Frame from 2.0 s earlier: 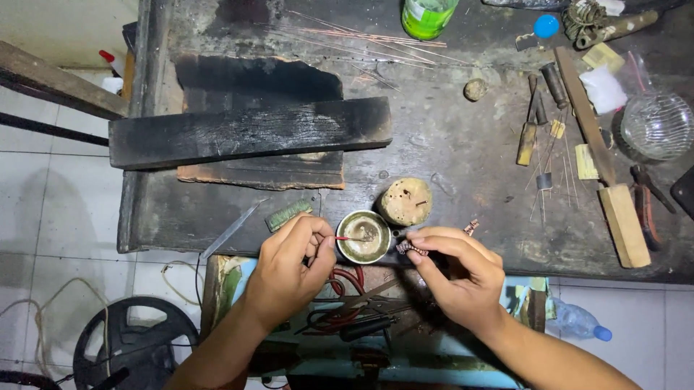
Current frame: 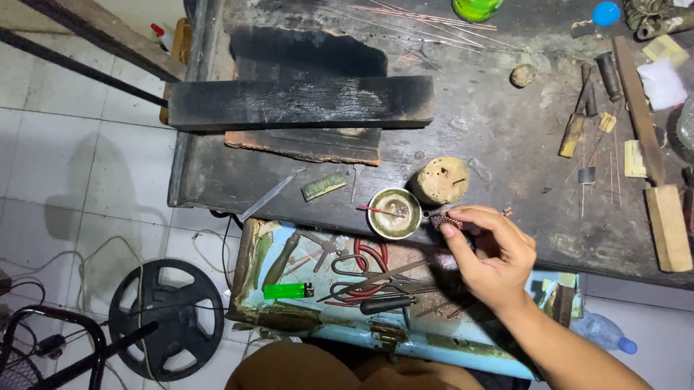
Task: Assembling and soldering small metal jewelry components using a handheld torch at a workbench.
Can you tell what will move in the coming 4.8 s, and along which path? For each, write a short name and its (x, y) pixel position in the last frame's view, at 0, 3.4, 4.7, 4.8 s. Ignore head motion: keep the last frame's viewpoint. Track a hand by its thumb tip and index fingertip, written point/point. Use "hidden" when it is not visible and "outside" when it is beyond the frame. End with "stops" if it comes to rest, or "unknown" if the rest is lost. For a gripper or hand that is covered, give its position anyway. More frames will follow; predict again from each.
left hand: (380, 371)/outside (199, 225)/(294, 271) (358, 213)/(361, 212) (359, 212)/(362, 211)

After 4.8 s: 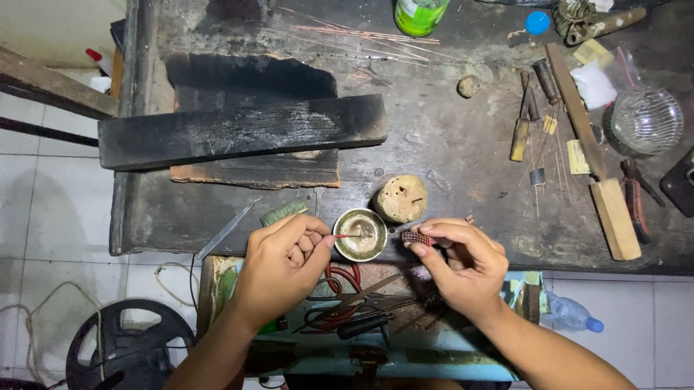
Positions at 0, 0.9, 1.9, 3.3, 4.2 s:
thin red-handled applicator: (347, 235) (347, 235) (348, 238) (354, 246) (366, 248)
curved beaded copper jewelry piece: (418, 238) (411, 238) (408, 238) (405, 242) (403, 245)
left hand: (325, 239)/(328, 237) (322, 233)/(327, 237) (326, 236)/(326, 243) (333, 248)/(335, 252) (343, 254)/(347, 252)
right hand: (413, 241)/(424, 231) (408, 239)/(418, 232) (406, 240)/(414, 235) (401, 251)/(418, 241) (401, 252)/(416, 244)

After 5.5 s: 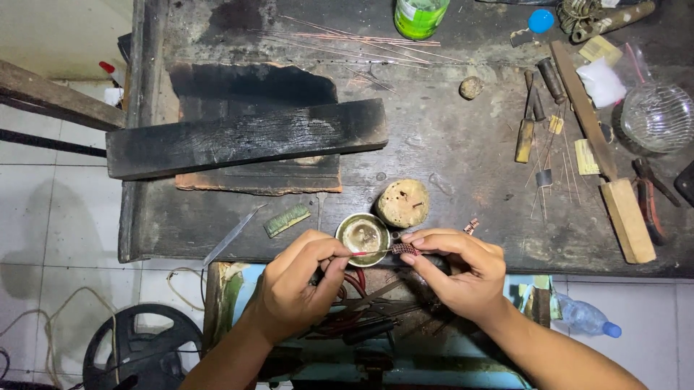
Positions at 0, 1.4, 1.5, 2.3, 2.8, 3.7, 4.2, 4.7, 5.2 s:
thin red-handled applicator: (367, 253) (350, 240) (349, 242) (350, 244) (352, 244) (363, 247) stops
left hand: (341, 260)/(348, 253) (329, 243)/(330, 250) (329, 246)/(328, 253) (329, 245)/(330, 255) (331, 245)/(332, 255) (342, 247)/(346, 252) stops

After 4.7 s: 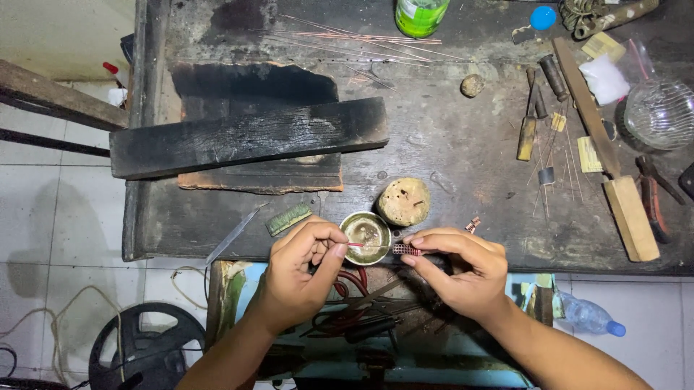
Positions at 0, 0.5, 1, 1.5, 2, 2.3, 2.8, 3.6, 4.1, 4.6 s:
left hand: (341, 244)/(347, 247) (341, 244)/(347, 248) (341, 244)/(346, 247) (329, 242)/(335, 252) (331, 242)/(330, 255) (333, 241)/(332, 254) (332, 242)/(333, 254) (340, 246)/(346, 249) (341, 245)/(347, 249) (327, 243)/(331, 250)

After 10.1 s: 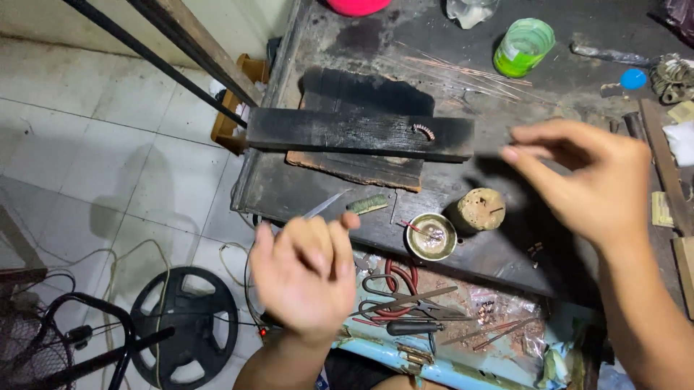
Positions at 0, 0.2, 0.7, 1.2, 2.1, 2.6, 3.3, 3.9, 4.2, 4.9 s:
light blue tool drawer: (428, 323) (428, 323) (428, 323) (438, 325) (430, 282) (432, 283) (428, 291) (439, 292) stops
long-necked soldering torch: hidden hidden hidden hidden hidden (183, 116) (142, 136) (142, 247) (273, 261) (426, 219)
left hand: (261, 236)/(317, 278) (277, 212)/(318, 250) (282, 222)/(324, 263) (318, 234)/(312, 231) (227, 137)/(231, 123) (186, 135)/(188, 136) (190, 178)/(204, 178) (233, 292)/(233, 291) (315, 324)/(322, 314) unknown
right hand: (506, 154)/(517, 140) (564, 215)/(576, 199) (516, 318)/(523, 304) (386, 379)/(391, 343) (403, 301)/(418, 292) (396, 300)/(416, 294) (391, 303)/(411, 290) (400, 340)/(413, 307) (349, 346)/(323, 296) (430, 310)/(414, 295)

